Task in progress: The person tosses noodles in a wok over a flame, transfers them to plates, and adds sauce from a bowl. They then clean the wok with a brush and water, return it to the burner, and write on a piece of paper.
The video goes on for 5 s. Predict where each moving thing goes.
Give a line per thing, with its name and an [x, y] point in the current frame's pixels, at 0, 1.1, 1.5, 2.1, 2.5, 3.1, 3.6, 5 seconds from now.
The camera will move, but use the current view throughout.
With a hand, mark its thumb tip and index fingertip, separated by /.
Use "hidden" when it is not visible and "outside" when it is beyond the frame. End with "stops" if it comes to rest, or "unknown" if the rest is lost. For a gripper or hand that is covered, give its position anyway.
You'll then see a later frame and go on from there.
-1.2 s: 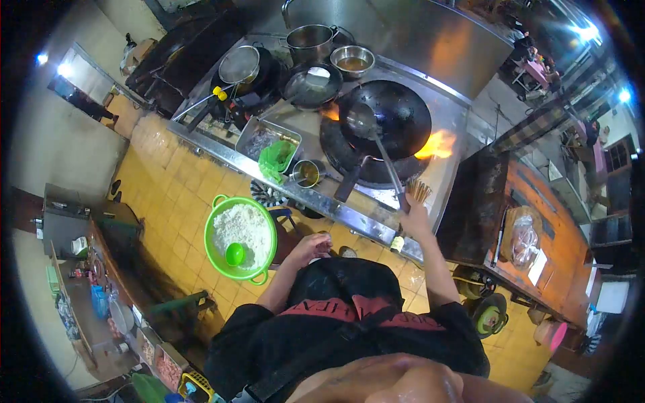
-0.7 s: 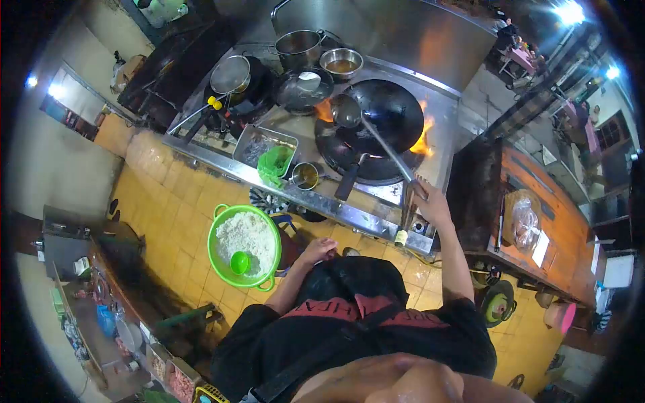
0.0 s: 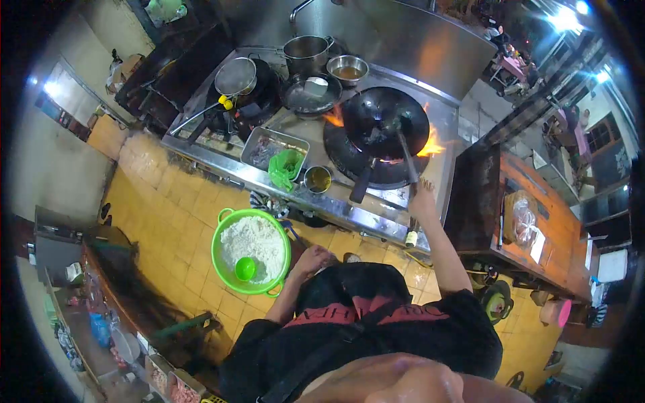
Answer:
long-handled metal ladle: [403, 143] [411, 133] [409, 127] [415, 144] [421, 144] [367, 77] [360, 78] [390, 153]
left hand: [331, 250]/[329, 252] [311, 264]/[309, 257] [312, 262]/[310, 256] [322, 249]/[319, 245] [329, 247]/[326, 246] [314, 242]/[311, 241] [305, 275]/[309, 281] [355, 239]/[356, 247]
right hand: [418, 188]/[422, 175] [410, 180]/[416, 177] [415, 180]/[421, 176] [417, 191]/[424, 186] [425, 202]/[430, 195] [381, 102]/[386, 99] [373, 85]/[376, 86] [432, 258]/[423, 258]

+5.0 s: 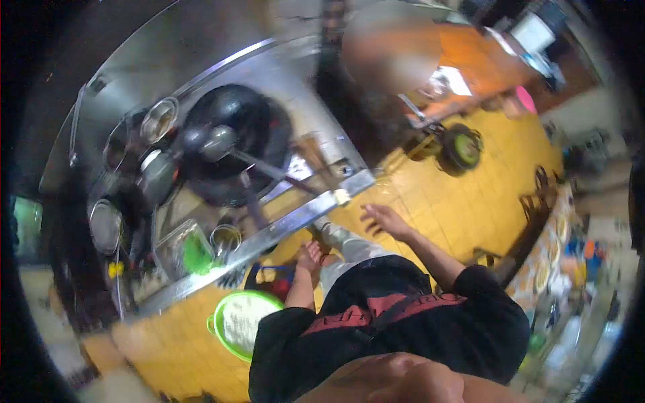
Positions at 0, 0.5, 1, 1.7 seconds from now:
left hand: [304, 237]/[312, 239] [301, 216]/[307, 209] [402, 192]/[395, 193] [453, 81]/[450, 72]
right hand: [371, 206]/[365, 207] [441, 296]/[437, 302] [477, 125]/[479, 122] [465, 86]/[463, 80]

